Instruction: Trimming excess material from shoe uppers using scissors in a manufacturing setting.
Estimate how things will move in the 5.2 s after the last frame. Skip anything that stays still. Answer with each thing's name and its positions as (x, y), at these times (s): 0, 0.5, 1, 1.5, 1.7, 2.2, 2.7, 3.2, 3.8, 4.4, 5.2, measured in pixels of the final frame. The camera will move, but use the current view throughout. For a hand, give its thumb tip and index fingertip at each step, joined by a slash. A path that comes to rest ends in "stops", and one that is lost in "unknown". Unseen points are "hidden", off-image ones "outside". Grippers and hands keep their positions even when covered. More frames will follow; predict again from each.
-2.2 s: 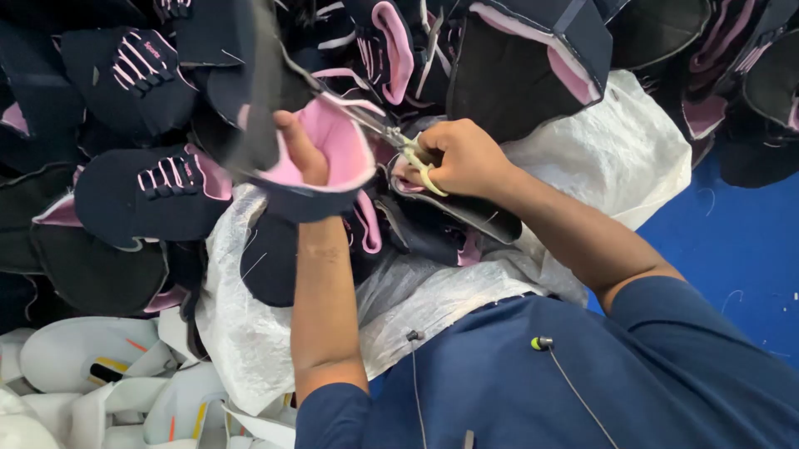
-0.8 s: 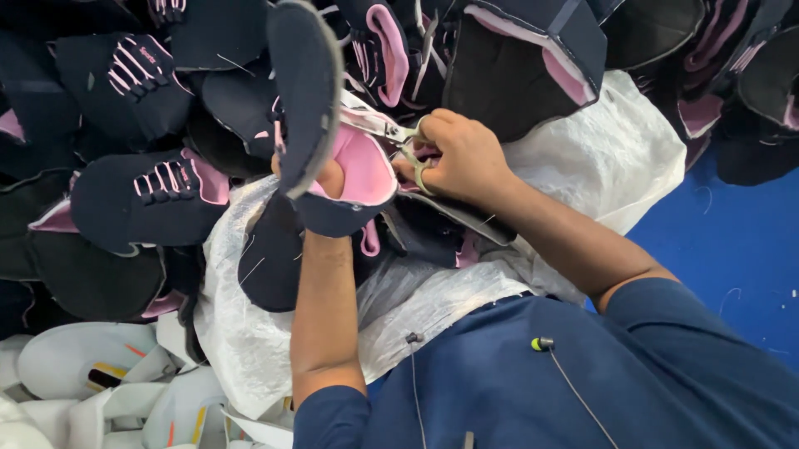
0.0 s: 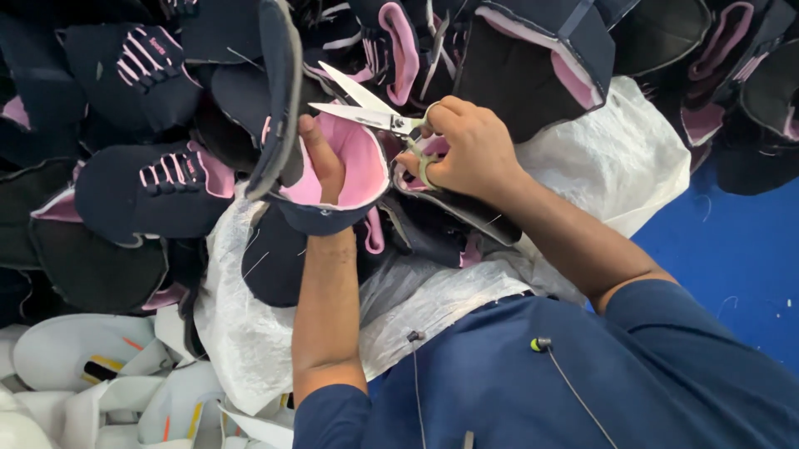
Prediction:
scissors with pale yellow handles: (399, 125) (389, 128) (406, 138) (410, 142) (409, 138) (414, 147) (447, 136) (794, 434) (719, 394) (468, 75) (417, 150)
navy shoe upper with pink lining: (312, 137) (311, 141) (284, 141) (274, 135) (280, 134) (306, 145) (297, 139) (276, 113) (268, 113) (281, 129) (286, 149)
left hand: (304, 116)/(292, 112) (307, 124)/(294, 119) (312, 131)/(341, 127) (336, 144)/(329, 135) (355, 163)/(333, 144) (345, 166)/(381, 175) (327, 159)/(370, 163) (301, 130)/(343, 128) (295, 130)/(345, 131) (333, 162)/(347, 153) (335, 139)/(354, 135)
right hand: (403, 165)/(432, 138) (393, 164)/(423, 156) (405, 191)/(434, 166) (408, 177)/(436, 173) (408, 181)/(436, 169) (406, 175)/(425, 178) (426, 187)/(442, 167) outside/(626, 438) (716, 446)/(608, 433) (408, 130)/(424, 109) (445, 198)/(457, 170)

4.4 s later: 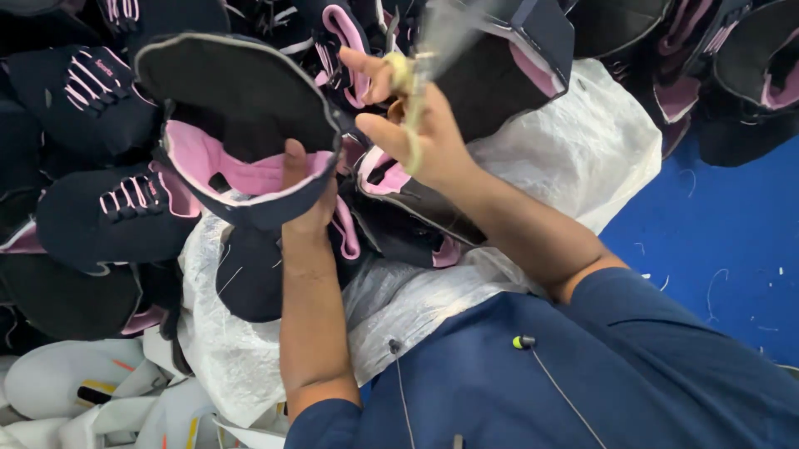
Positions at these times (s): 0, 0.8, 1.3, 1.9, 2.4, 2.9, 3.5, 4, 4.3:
scissors with pale yellow handles: (421, 65) (384, 144) (375, 149) (397, 138) (387, 160) (369, 133) (407, 109) (399, 132) (398, 115)
navy shoe upper with pink lining: (243, 131) (248, 153) (252, 153) (252, 164) (229, 158) (253, 143) (328, 124) (325, 170) (317, 150)
left hand: (302, 161)/(316, 150) (297, 139)/(319, 132) (303, 139)/(325, 135) (308, 150)/(317, 141) (286, 151)/(324, 146) (307, 158)/(357, 163) (351, 192)/(342, 156) (300, 200)/(310, 176) (287, 210)/(300, 199)
right hand: (365, 127)/(379, 104) (416, 191)/(426, 161) (403, 190)/(405, 167) (404, 191)/(428, 168) (410, 217)/(418, 195) (377, 191)/(388, 167) (419, 159)/(433, 145) (429, 169)/(429, 152) (419, 156)/(431, 137)

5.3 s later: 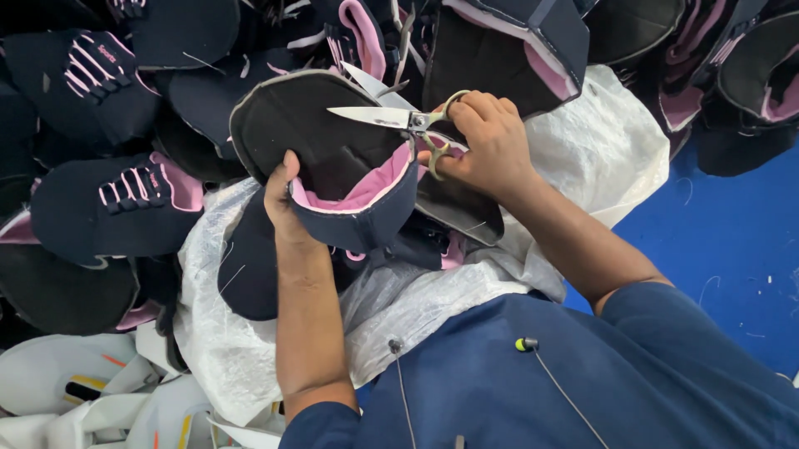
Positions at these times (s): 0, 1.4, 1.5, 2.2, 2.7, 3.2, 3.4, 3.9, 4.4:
scissors with pale yellow handles: (417, 121) (424, 108) (430, 113) (448, 86) (447, 94) (400, 68) (473, 25) (434, 74) (421, 41)
navy shoe upper with pink lining: (331, 160) (353, 174) (354, 175) (362, 171) (366, 177) (360, 175) (377, 108) (324, 109) (296, 101)
left hand: (290, 158)/(311, 125) (316, 157)/(330, 129) (315, 157)/(329, 130) (326, 157)/(340, 131) (329, 161)/(341, 133) (296, 156)/(332, 125) (279, 141)/(313, 105) (364, 182)/(339, 137) (360, 158)/(342, 125)
right hand: (423, 163)/(448, 119) (428, 139)/(463, 109) (437, 135)/(462, 121) (468, 104)/(495, 96) (457, 116)/(494, 91) (390, 134)/(403, 120) (420, 86)/(406, 79) (394, 140)/(401, 148) (385, 100)/(401, 97)

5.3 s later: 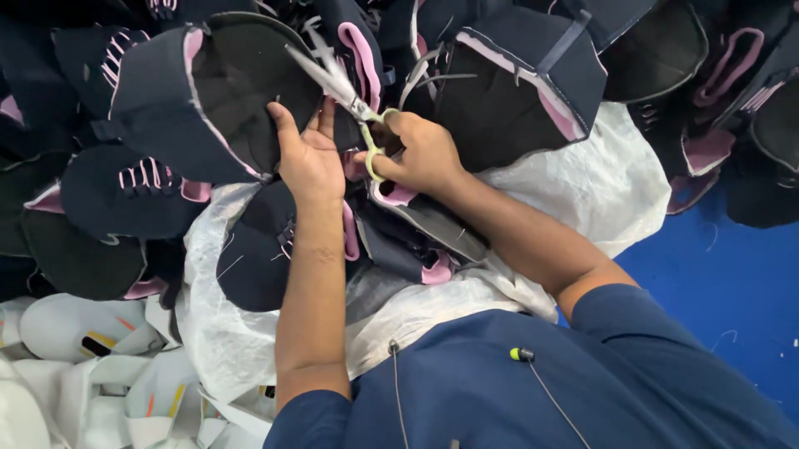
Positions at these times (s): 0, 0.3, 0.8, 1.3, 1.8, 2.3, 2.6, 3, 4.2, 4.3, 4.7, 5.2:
scissors with pale yellow handles: (360, 111) (358, 105) (364, 108) (375, 101) (380, 112) (406, 128) (392, 135) (396, 143) (429, 126) (430, 122) (451, 133) (451, 141)
navy shoe upper with pink lining: (212, 100) (227, 100) (224, 95) (255, 92) (243, 82) (272, 85) (281, 98) (271, 92) (302, 108) (288, 93) (318, 101) (320, 128)
left hand: (272, 108)/(281, 78) (278, 112)/(283, 86) (275, 110)/(281, 89) (294, 109)/(297, 91) (275, 111)/(276, 96) (302, 122)/(306, 107) (309, 129)/(312, 120) (308, 130)/(308, 105) (303, 126)/(248, 96) (301, 124)/(231, 99) (291, 121)/(239, 106) (284, 135)/(229, 122)
right hand: (360, 164)/(382, 130) (363, 155)/(388, 123) (366, 158)/(393, 135) (364, 149)/(391, 115) (375, 156)/(405, 136) (402, 176)/(434, 163) (397, 196)/(398, 176) (406, 202)/(401, 192) (417, 156)/(455, 156) (418, 157)/(460, 158) (442, 160)/(481, 164) (434, 203)/(474, 156)

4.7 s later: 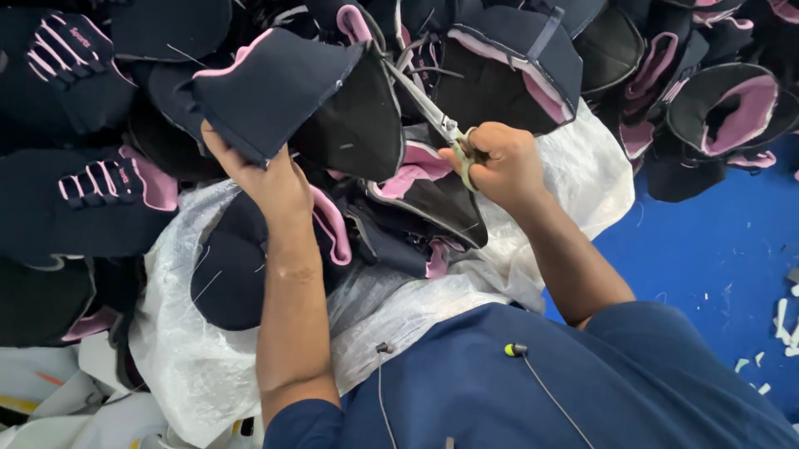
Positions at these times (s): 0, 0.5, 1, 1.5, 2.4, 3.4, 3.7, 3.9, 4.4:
scissors with pale yellow handles: (449, 130) (453, 138) (447, 148) (441, 147) (552, 74) (432, 121) (426, 155) (417, 150) (427, 145)
navy shoe upper with pink lining: (306, 102) (315, 129) (309, 138) (315, 148) (437, 80) (321, 132) (329, 128) (346, 135) (358, 135)
left hand: (279, 123)/(218, 109) (277, 137)/(216, 124) (262, 130)/(231, 110) (268, 129)/(254, 102) (409, 169)/(369, 122) (303, 137)/(285, 112) (318, 143)/(299, 107) (339, 148)/(316, 109) (357, 147)/(339, 119)
right hand: (441, 157)/(480, 160) (439, 199)/(474, 151) (438, 184)/(479, 169) (428, 181)/(469, 163) (459, 118)/(453, 80) (430, 172)/(422, 150) (449, 225)/(427, 195) (429, 210)/(388, 171) (424, 197)/(422, 188)

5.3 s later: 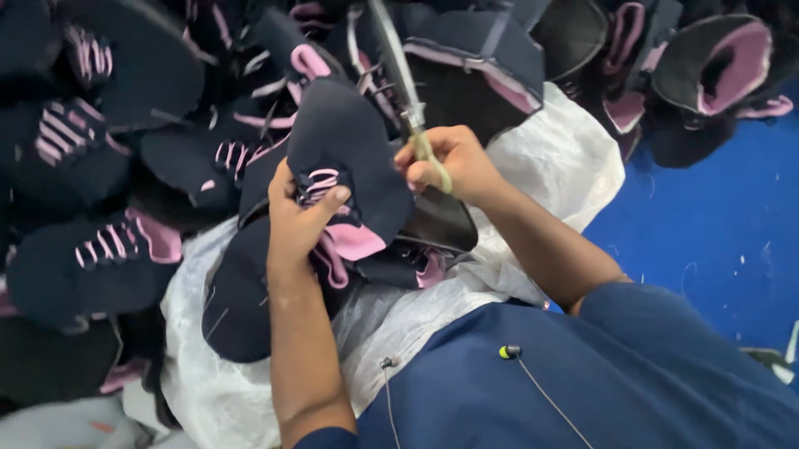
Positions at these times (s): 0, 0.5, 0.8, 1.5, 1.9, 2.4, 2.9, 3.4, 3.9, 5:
scissors with pale yellow handles: (413, 118) (644, 10) (482, 14) (371, 52) (370, 56) (364, 71) (375, 75) (383, 96) (404, 50) (349, 72)
navy shoe upper with pink lining: (297, 56) (297, 56) (297, 56) (291, 52) (269, 70) (206, 72) (277, 73) (302, 70) (319, 63) hidden
left hand: (345, 189)/(324, 157) (285, 174)/(297, 133) (306, 158)/(304, 132) (322, 109)/(287, 74) (290, 94)/(242, 69) (229, 141)/(215, 121) (248, 141)/(243, 116) (266, 136)/(252, 109) (250, 135)/(258, 110) (135, 109)/(161, 95)
right hand: (403, 172)/(402, 165) outside (443, 15)/(452, 11) (362, 91)/(369, 82) (362, 94)/(368, 85) (356, 101)/(364, 92) (355, 107)/(361, 95) (361, 105)/(360, 84) (389, 80)/(399, 77) (335, 101)/(358, 92)

